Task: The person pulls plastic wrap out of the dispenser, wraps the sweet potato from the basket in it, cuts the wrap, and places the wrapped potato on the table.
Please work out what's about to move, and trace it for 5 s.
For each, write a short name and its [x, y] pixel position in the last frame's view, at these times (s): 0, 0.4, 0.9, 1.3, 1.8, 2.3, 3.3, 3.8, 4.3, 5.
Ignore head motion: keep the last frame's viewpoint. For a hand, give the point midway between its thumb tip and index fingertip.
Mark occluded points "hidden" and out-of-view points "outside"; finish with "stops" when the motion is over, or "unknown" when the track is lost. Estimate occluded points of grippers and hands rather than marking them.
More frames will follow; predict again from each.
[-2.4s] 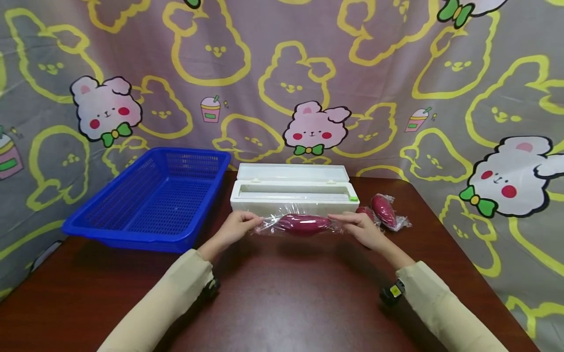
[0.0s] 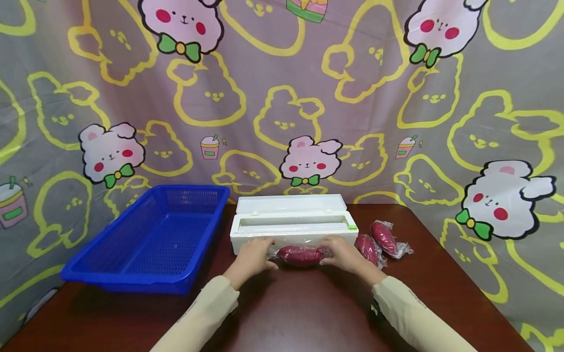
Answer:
green slide cutter of the wrap dispenser: [352, 227] [352, 227] [352, 227] [352, 227] [352, 227] [349, 227] [343, 227] [340, 228] [321, 228] [297, 230]
left hand: [276, 257] [284, 256] [309, 246] [330, 237] [342, 229] [352, 224] [344, 230] [339, 232] [327, 233] [301, 232]
right hand: [317, 257] [340, 234] [352, 228] [350, 228] [349, 229] [350, 232] [343, 232] stops

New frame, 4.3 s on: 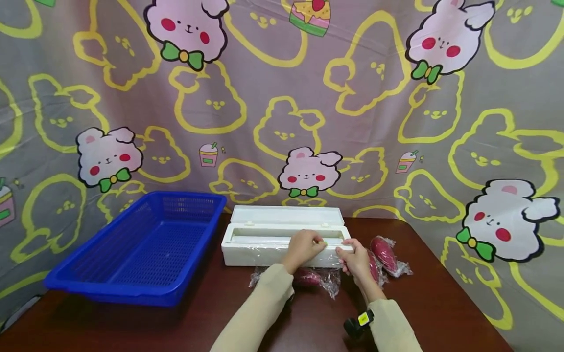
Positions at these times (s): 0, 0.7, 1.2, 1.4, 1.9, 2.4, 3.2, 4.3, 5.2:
sweet potato in clear plastic wrap: [304, 279] [304, 279] [304, 279] [304, 279] [304, 279] [304, 279] [304, 279] [298, 287] [292, 278]
green slide cutter of the wrap dispenser: [318, 241] [294, 242] [256, 240] [251, 240] [235, 240] [233, 240] stops
left hand: [325, 245] [298, 244] [262, 242] [256, 243] [240, 240] [238, 235] [268, 253] [263, 297] [280, 274]
right hand: [339, 248] [341, 248] [341, 248] [341, 249] [341, 248] [342, 246] [338, 255] [338, 302] [311, 285]

